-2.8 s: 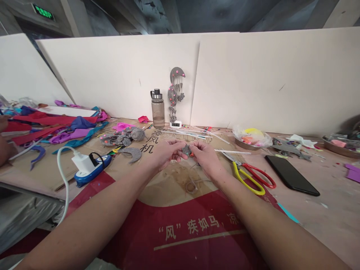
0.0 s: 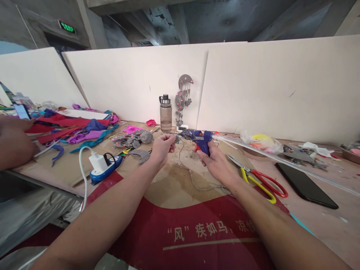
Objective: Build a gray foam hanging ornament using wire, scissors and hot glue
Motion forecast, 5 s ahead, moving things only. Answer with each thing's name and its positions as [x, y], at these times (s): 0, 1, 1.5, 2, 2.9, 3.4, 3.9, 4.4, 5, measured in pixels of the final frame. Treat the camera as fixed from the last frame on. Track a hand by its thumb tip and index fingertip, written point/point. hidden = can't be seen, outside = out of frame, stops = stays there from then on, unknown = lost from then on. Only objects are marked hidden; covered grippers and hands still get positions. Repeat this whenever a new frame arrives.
small gray foam piece: [177, 140] [177, 139] [177, 139] [186, 145] [193, 150] [192, 150] [194, 150] stops
thin gray string: [190, 173] [190, 171] [190, 172] [189, 174] [194, 178] stops
left hand: [178, 137]/[174, 140] [178, 137]/[174, 140] [178, 137]/[174, 139] [188, 142]/[185, 143] [192, 147]/[191, 148] [192, 147]/[190, 147] [194, 148]/[194, 149] [196, 151]/[197, 151] [196, 153]/[198, 151]

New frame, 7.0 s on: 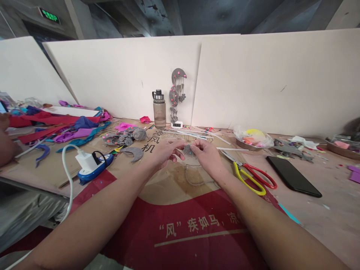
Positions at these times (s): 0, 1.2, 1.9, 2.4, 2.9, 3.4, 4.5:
small gray foam piece: [188, 150] [189, 147] [173, 135] [171, 132] [178, 136] [170, 135] [172, 134]
blue hot glue gun: hidden hidden [185, 149] [196, 150] [200, 142] [202, 134] [191, 137]
left hand: [187, 142]/[187, 148] [189, 148]/[189, 147] [175, 133]/[172, 137] [171, 130]/[169, 132] [179, 135]/[176, 137] [173, 133]/[170, 136] [174, 133]/[170, 137]
right hand: [192, 146]/[192, 150] [192, 145]/[192, 149] [187, 150]/[185, 155] [202, 149]/[203, 152] [203, 151]/[205, 149] [198, 143]/[199, 141] [190, 147]/[191, 140]

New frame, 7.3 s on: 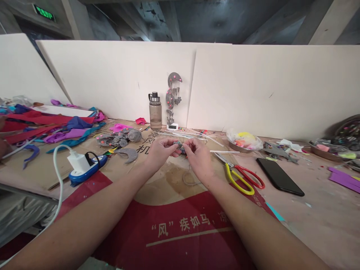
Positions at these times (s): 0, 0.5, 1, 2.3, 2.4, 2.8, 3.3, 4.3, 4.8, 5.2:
small gray foam piece: [181, 146] [181, 147] [183, 148] [184, 148] [183, 149] [177, 147] [170, 142] [177, 148] [180, 149] [182, 149]
yellow-handled scissors: [234, 173] [234, 173] [234, 173] [234, 173] [234, 173] [234, 173] [232, 173] [230, 172] [216, 166] [198, 159]
left hand: [183, 145]/[181, 143] [182, 146]/[182, 147] [183, 148]/[184, 148] [184, 147]/[184, 147] [184, 147]/[183, 146] [179, 142]/[176, 143] [173, 139]/[170, 139] [178, 143]/[176, 146] [181, 146]/[180, 145] [181, 147]/[179, 147]
right hand: [186, 145]/[185, 148] [184, 144]/[182, 152] [185, 145]/[183, 152] [186, 144]/[185, 147] [185, 145]/[185, 148] [180, 149]/[180, 150] [204, 147]/[204, 154] [238, 177]/[236, 169] unknown

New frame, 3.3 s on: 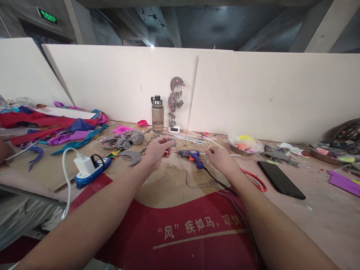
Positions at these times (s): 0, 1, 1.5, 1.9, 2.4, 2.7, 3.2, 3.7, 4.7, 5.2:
small gray foam piece: [174, 145] [180, 151] [184, 152] [185, 152] [187, 158] [187, 158] [187, 158] [187, 154] [189, 160] [190, 160]
yellow-handled scissors: [235, 176] [232, 175] [219, 169] [203, 163] [204, 168] [203, 169] [203, 170] [210, 166] [204, 170] [204, 170]
left hand: [177, 142]/[173, 142] [182, 146]/[179, 148] [185, 149]/[184, 148] [185, 150]/[183, 150] [191, 156]/[187, 156] [191, 157]/[187, 157] [191, 157]/[188, 158] [189, 153]/[186, 154] stops
right hand: [206, 150]/[207, 157] [240, 180]/[237, 172] unknown

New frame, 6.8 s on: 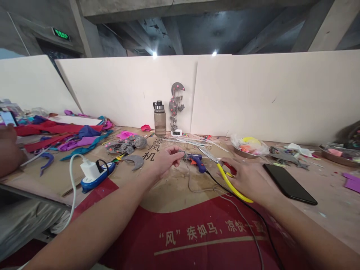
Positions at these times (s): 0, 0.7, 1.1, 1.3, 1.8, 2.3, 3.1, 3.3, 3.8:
small gray foam piece: [185, 156] [185, 156] [185, 155] [185, 156] [189, 157] [190, 156] [171, 143] [176, 144] [129, 120]
yellow-handled scissors: [223, 172] [241, 185] [247, 187] stops
thin gray string: [188, 180] [187, 181] [187, 181] [189, 180] hidden hidden [202, 189] [195, 183] hidden
left hand: [185, 153]/[182, 154] [184, 152]/[182, 152] [184, 154]/[184, 154] [184, 153]/[183, 153] [189, 156]/[191, 158] [190, 155]/[190, 158] [171, 141]/[168, 142] [177, 144]/[175, 145] [129, 118]/[132, 120]
right hand: [222, 171]/[219, 162] [244, 179]/[235, 172] [185, 159]/[190, 149] [187, 159]/[189, 153] [193, 157]/[193, 160] [194, 156]/[195, 160] [200, 153]/[199, 159] [197, 161]/[204, 163] [195, 165]/[202, 163]

